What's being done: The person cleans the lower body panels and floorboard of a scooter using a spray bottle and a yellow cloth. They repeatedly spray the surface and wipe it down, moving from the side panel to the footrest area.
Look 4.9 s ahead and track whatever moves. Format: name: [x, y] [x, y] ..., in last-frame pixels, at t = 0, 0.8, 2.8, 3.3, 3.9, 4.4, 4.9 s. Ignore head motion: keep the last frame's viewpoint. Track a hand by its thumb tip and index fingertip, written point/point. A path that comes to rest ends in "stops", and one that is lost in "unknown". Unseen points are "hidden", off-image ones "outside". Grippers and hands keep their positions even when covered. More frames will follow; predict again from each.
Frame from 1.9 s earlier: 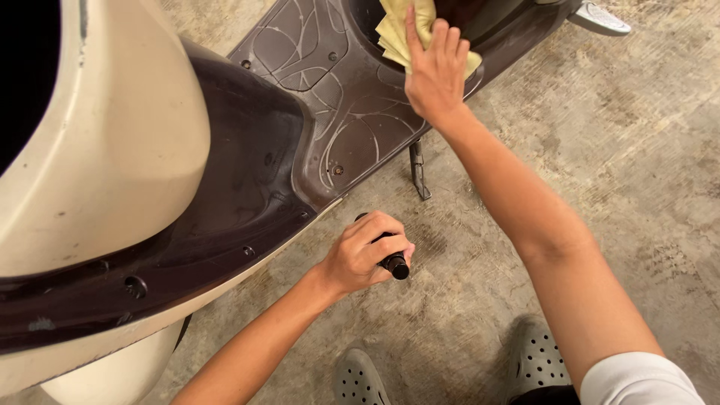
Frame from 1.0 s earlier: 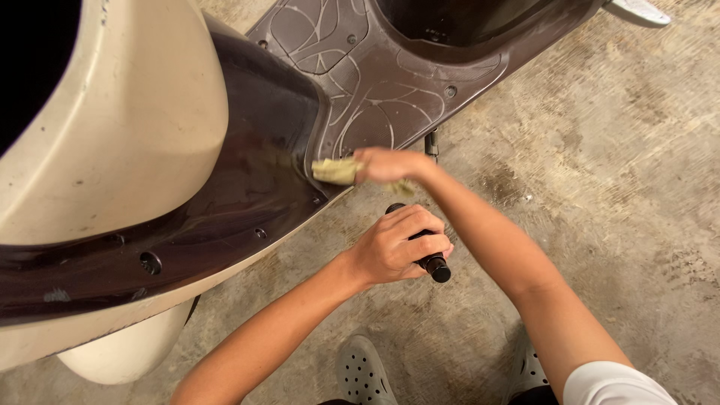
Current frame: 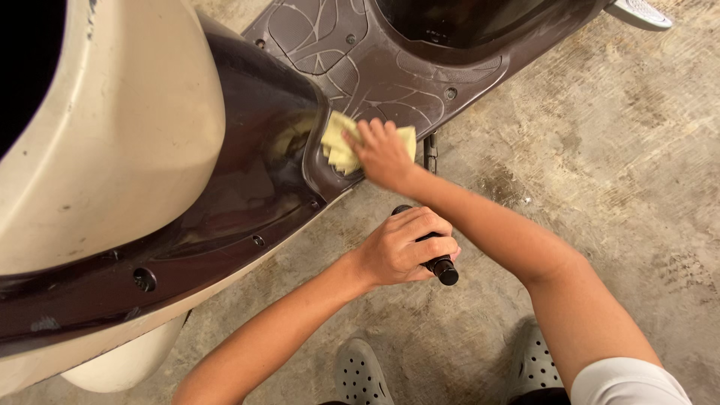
yellow cloth: [354, 141] [330, 128] [418, 60] [432, 29] [391, 51] [333, 154] [325, 170]
small black spray bottle: [428, 246] [432, 251] [428, 245] [424, 247] [427, 249] [434, 252] [449, 266]
left hand: [459, 259]/[452, 251] [460, 262]/[452, 242] [457, 261]/[448, 240] [452, 263]/[443, 242] [455, 266]/[445, 244] [460, 269]/[450, 247] [480, 283]/[473, 259]
right hand: [368, 151]/[347, 127] [318, 148]/[322, 127] [412, 83]/[408, 49] [417, 42]/[407, 21] [396, 79]/[390, 35] [348, 181]/[334, 164] [333, 198]/[317, 180]

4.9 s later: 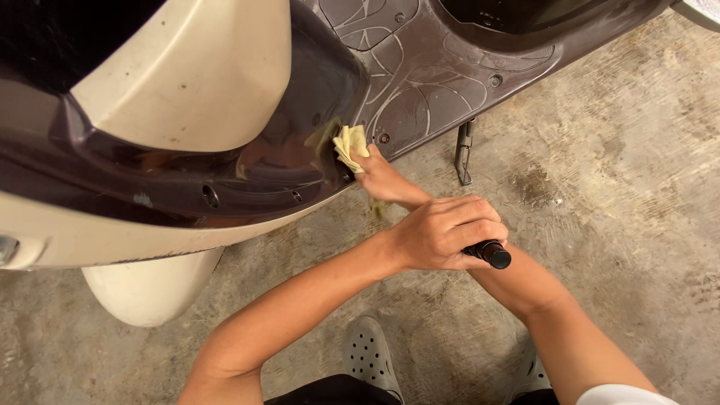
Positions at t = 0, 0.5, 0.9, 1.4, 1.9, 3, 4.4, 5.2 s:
yellow cloth: [352, 150] [363, 155] [426, 77] [382, 146] [471, 89] [461, 208] [513, 82] [465, 119]
small black spray bottle: [475, 243] [470, 246] [462, 242] [458, 243] [450, 237] [451, 103] [465, 80] [457, 81]
left hand: [505, 262]/[501, 236] [501, 264]/[496, 240] [489, 262]/[485, 238] [487, 263]/[482, 240] [477, 252]/[471, 231] [456, 108]/[472, 69] [470, 85]/[483, 40] [464, 87]/[464, 44]
right hand: [356, 178]/[343, 159] [378, 171]/[359, 149] [435, 106]/[432, 64] [401, 161]/[372, 141] [463, 115]/[477, 76] [467, 222]/[454, 199] [519, 113]/[515, 79] [472, 145]/[462, 107]

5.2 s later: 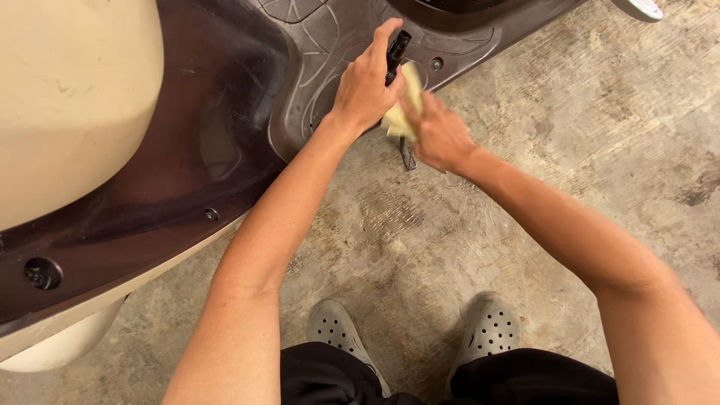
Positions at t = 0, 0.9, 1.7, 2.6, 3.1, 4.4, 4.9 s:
yellow cloth: [405, 104] [424, 54] [469, 54] [475, 68] [475, 71] [467, 77] [446, 80]
small black spray bottle: [390, 63] [353, 48] [376, 72] [391, 56] [399, 68] [377, 102] [358, 110]
left hand: [398, 69]/[394, 23] [364, 45]/outside [380, 82]/[386, 45] [394, 63]/[403, 25] [399, 78]/[414, 44] [375, 113]/[392, 82] [354, 122]/[369, 92]
right hand: [413, 130]/[401, 91] [434, 75]/[423, 36] [491, 78]/[475, 38] [484, 87]/[477, 52] [486, 88]/[476, 54] [476, 92]/[468, 60] [463, 97]/[447, 65]

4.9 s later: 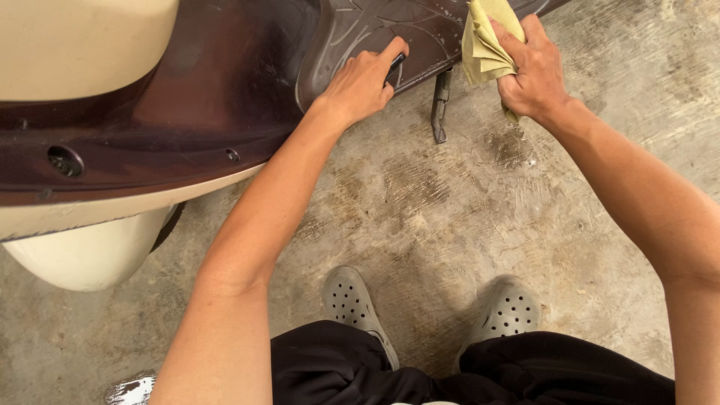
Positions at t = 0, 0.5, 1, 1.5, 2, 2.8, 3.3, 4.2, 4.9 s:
yellow cloth: [489, 43] [478, 41] [477, 45] [471, 47] [467, 51] [470, 54] [471, 51] [452, 21] [396, 29]
small black spray bottle: [388, 72] [378, 75] [376, 54] [350, 35] [333, 50] [337, 44] [376, 68] [346, 88] [355, 171]
left hand: [383, 85]/[402, 53] [374, 88]/[392, 52] [376, 65]/[387, 27] [352, 52]/[351, 2] [334, 61]/[325, 16] [339, 41]/[332, 2] [378, 81]/[390, 42] [353, 89]/[345, 52] [358, 177]/[364, 155]
right hand: [506, 64]/[493, 24] [494, 62]/[478, 26] [495, 65]/[476, 28] [489, 65]/[472, 28] [483, 72]/[465, 34] [482, 77]/[465, 39] [479, 73]/[467, 38] [460, 38]/outside [406, 67]/[386, 15]

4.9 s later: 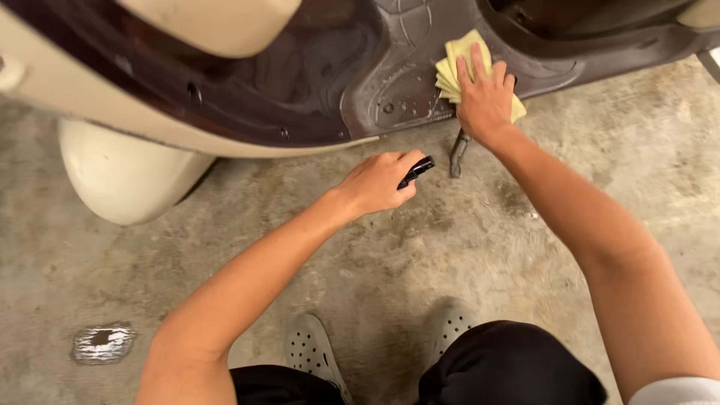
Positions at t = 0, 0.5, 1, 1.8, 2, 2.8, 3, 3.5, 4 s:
yellow cloth: [470, 70] [426, 109] [412, 98] [379, 115] [415, 109] [439, 39] [416, 57] [464, 50] [402, 124]
small black spray bottle: [407, 175] [412, 213] [407, 211] [410, 214] [407, 213] [407, 209] [405, 208] [406, 211] [405, 214]
left hand: [409, 182]/[420, 164] [414, 220]/[430, 206] [410, 219]/[424, 204] [412, 222]/[425, 207] [410, 222]/[424, 207] [410, 216]/[425, 203] [407, 216]/[422, 202] [409, 219]/[423, 207] [410, 221]/[423, 209]
right hand: [468, 104]/[466, 56] [434, 142]/[421, 105] [417, 125]/[412, 109] [391, 147]/[374, 115] [438, 130]/[415, 105] [453, 60]/[454, 22] [415, 75]/[414, 52] [470, 70]/[471, 28] [423, 146]/[407, 138]

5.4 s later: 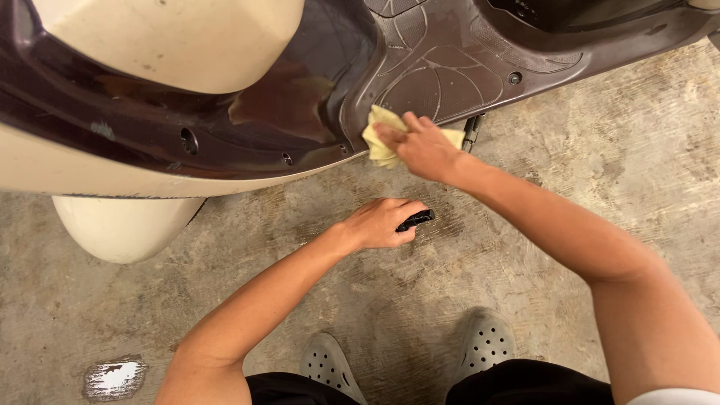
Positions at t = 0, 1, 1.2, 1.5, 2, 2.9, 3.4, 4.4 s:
yellow cloth: [391, 136] [494, 63] [475, 51] [468, 102] [472, 129] [425, 127] [412, 161] [378, 179]
small black spray bottle: [406, 223] [396, 224] [395, 223] [393, 224] [395, 228] [374, 232] [394, 237] [322, 196]
left hand: [412, 228]/[424, 214] [402, 230]/[412, 216] [401, 229]/[411, 216] [399, 231]/[412, 213] [401, 233]/[434, 207] [371, 252]/[412, 215] [393, 254]/[443, 223] [328, 202]/[349, 156]
right hand: [413, 148]/[388, 134] [504, 87]/[506, 45] [478, 74]/[483, 35] [476, 136]/[463, 92] [462, 132]/[461, 116] [422, 123]/[411, 122] [412, 152]/[390, 157] [377, 173]/[365, 166]

